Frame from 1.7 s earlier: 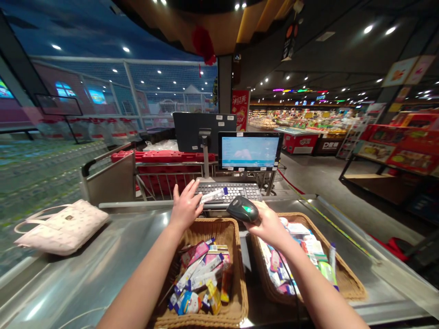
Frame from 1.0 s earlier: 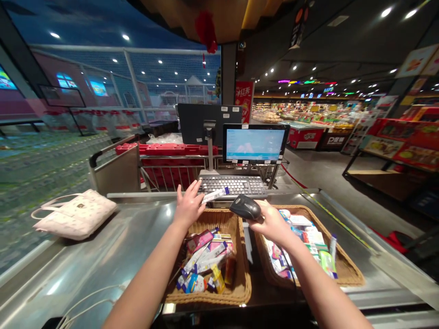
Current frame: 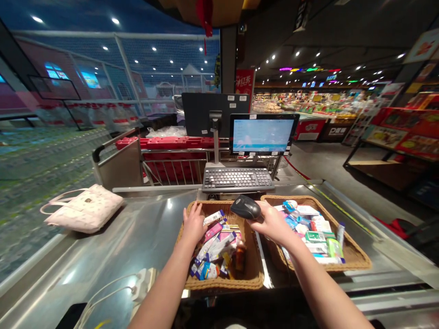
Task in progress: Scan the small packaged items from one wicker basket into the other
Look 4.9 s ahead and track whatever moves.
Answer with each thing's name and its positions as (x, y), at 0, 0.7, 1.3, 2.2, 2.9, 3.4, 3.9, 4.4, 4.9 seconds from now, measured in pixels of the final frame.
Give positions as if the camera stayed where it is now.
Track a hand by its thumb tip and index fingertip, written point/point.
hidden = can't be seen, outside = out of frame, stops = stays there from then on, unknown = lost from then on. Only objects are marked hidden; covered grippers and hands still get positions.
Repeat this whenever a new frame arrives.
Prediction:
black barcode scanner: (246, 207) (286, 209) (352, 207) (353, 203) (341, 201) (313, 197) (290, 203) (281, 202) (278, 202)
green gum pack: (316, 237) (316, 237) (316, 237) (321, 229) (298, 211) (277, 190) (261, 180) (251, 179) (243, 181)
left hand: (205, 224)/(205, 224) (224, 218)/(222, 212) (312, 237)/(310, 229) (313, 234)/(312, 232) (284, 218)/(284, 213) (262, 199)/(262, 192) (245, 188)/(246, 183) (237, 188)/(239, 183) (232, 191)/(232, 185)
right hand: (252, 221)/(247, 217) (290, 223)/(289, 221) (353, 221)/(349, 218) (353, 216)/(348, 210) (343, 216)/(339, 213) (316, 211)/(313, 207) (297, 217)/(288, 206) (290, 217)/(280, 207) (285, 216)/(277, 206)

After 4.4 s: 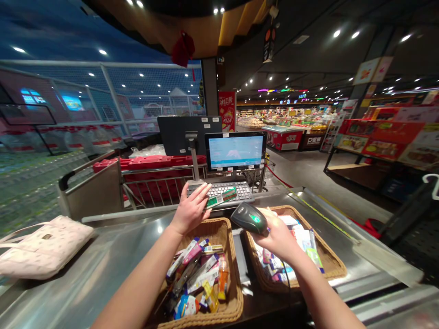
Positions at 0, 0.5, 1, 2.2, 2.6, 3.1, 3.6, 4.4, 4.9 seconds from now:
black barcode scanner: (249, 218) (246, 218) (239, 222) (255, 228) (297, 222) (324, 221) (324, 219) (280, 203) (240, 206)
green gum pack: (222, 197) (215, 200) (205, 218) hidden hidden (203, 260) stops
white egg-shaped lollipop: hidden hidden hidden hidden hidden hidden (283, 236) (239, 196) (206, 195)
left hand: (209, 208)/(212, 201) (204, 211)/(205, 205) (196, 230)/(198, 223) (206, 257)/(203, 248) (242, 241)/(243, 232) (275, 235)/(275, 237) (275, 233)/(279, 237) (231, 201)/(232, 205) (197, 203)/(200, 207)
right hand: (257, 233)/(247, 223) (254, 232)/(245, 223) (244, 237)/(237, 226) (260, 243)/(256, 238) (298, 237)/(297, 232) (326, 237)/(323, 232) (327, 233)/(322, 228) (284, 217)/(277, 204) (248, 221)/(238, 210)

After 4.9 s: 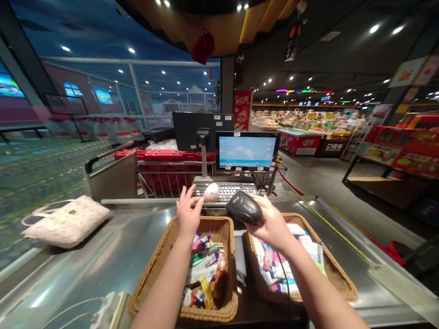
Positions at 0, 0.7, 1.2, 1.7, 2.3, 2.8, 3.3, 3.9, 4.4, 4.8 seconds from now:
black barcode scanner: (244, 207) (234, 214) (238, 214) (238, 216) (237, 218) (235, 221) (234, 222) (271, 221) (315, 224) (323, 223)
white egg-shaped lollipop: (211, 192) (206, 195) (211, 194) (209, 197) (202, 204) (202, 225) (205, 261) hidden hidden hidden
left hand: (202, 199)/(204, 203) (196, 202)/(199, 206) (200, 201)/(204, 205) (199, 203)/(201, 207) (193, 212)/(195, 215) (192, 229)/(195, 234) (196, 255)/(198, 261) (218, 248)/(219, 244) (286, 277)/(287, 268) (287, 260)/(286, 264)
right hand: (250, 224)/(241, 212) (241, 230)/(233, 219) (246, 230)/(238, 221) (245, 230)/(236, 217) (243, 233)/(235, 219) (240, 236)/(232, 224) (240, 237)/(231, 223) (273, 236)/(269, 227) (315, 239)/(312, 231) (323, 239)/(319, 231)

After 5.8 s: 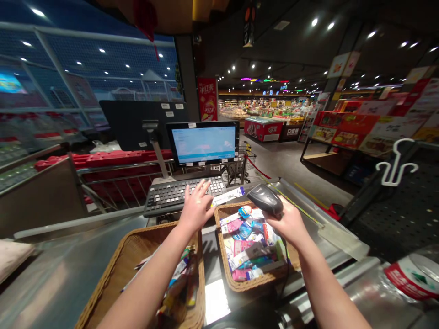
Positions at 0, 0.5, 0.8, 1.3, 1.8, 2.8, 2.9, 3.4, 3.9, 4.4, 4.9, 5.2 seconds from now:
black barcode scanner: (265, 199) (242, 200) (230, 205) (224, 207) (213, 212) (186, 227) (186, 227) (190, 227) (246, 207) (266, 204) (268, 201) (268, 201)
white and blue candy stick packet: (229, 196) (206, 180) (196, 181) (186, 184) (173, 197) (160, 245) (161, 250) (173, 267) hidden hidden hidden hidden
left hand: (214, 206)/(212, 204) (190, 191)/(189, 190) (180, 192)/(179, 192) (170, 197)/(171, 196) (156, 211)/(157, 210) (146, 259)/(146, 259) (149, 262)/(149, 261) (160, 270)/(161, 262) (199, 252)/(200, 244) (245, 255)/(245, 245) (245, 241)/(243, 245) (247, 241)/(243, 242)
right hand: (266, 213)/(264, 208) (244, 214)/(239, 202) (235, 219)/(227, 203) (227, 222)/(221, 205) (217, 227)/(210, 213) (193, 242)/(184, 234) (193, 242)/(183, 234) (197, 241)/(191, 236) (246, 222)/(247, 217) (266, 220)/(265, 214) (269, 216)/(268, 211) (270, 215)/(268, 209)

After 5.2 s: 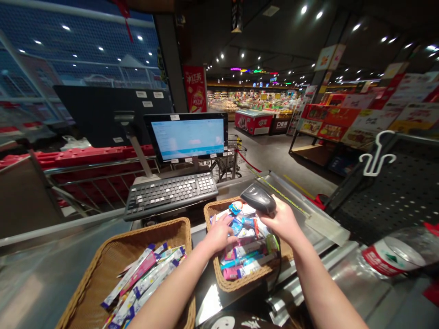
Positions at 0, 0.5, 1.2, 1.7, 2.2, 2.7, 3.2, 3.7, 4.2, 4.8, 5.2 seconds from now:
black barcode scanner: (259, 198) (262, 199) (259, 199) (229, 192) (179, 216) (172, 224) (172, 229) (169, 237) (164, 242) (226, 210) (257, 204)
flat pink candy packet: hidden (225, 224) (221, 223) (182, 212) (124, 227) (113, 232) (120, 250) (119, 295) outside (122, 325) (127, 319)
left hand: (238, 239)/(234, 240) (235, 248)/(232, 249) (210, 219)/(211, 225) (170, 212)/(172, 220) (115, 228)/(123, 233) (104, 233)/(113, 238) (109, 250)/(117, 255) (109, 289)/(119, 292) (108, 313)/(110, 315) (176, 257)/(176, 251) (228, 256)/(229, 250)
right hand: (261, 213)/(258, 207) (263, 214)/(262, 209) (260, 213)/(260, 212) (232, 207)/(228, 195) (189, 231)/(177, 224) (184, 240)/(170, 233) (183, 244)/(169, 237) (179, 253)/(164, 247) (175, 257)/(163, 250) (228, 226)/(228, 222) (258, 220)/(259, 216)

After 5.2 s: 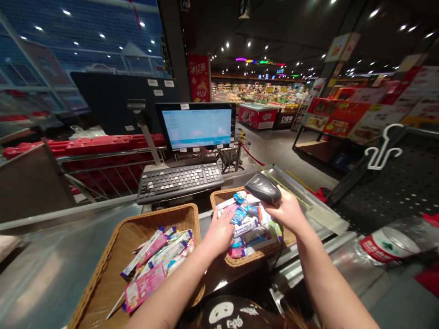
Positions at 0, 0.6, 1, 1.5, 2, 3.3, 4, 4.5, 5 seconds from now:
black barcode scanner: (263, 189) (271, 185) (270, 185) (270, 184) (269, 184) (231, 179) (185, 204) (180, 210) (182, 208)
white and blue candy stick packet: (246, 227) (246, 227) (249, 223) (250, 217) (250, 219) (184, 185) (123, 198) (115, 203) (121, 207)
left hand: (233, 237)/(234, 233) (237, 224)/(240, 229) (236, 231)/(233, 224) (235, 220)/(234, 217) (240, 230)/(235, 224) (173, 194)/(170, 193) (128, 206)/(124, 206) (122, 209)/(119, 209) (126, 213)/(123, 214)
right hand: (264, 203)/(265, 200) (271, 199)/(272, 197) (271, 198)/(271, 196) (271, 198)/(271, 195) (271, 198)/(272, 197) (232, 194)/(229, 184) (193, 219)/(182, 210) (191, 223)/(177, 217) (192, 222)/(181, 215)

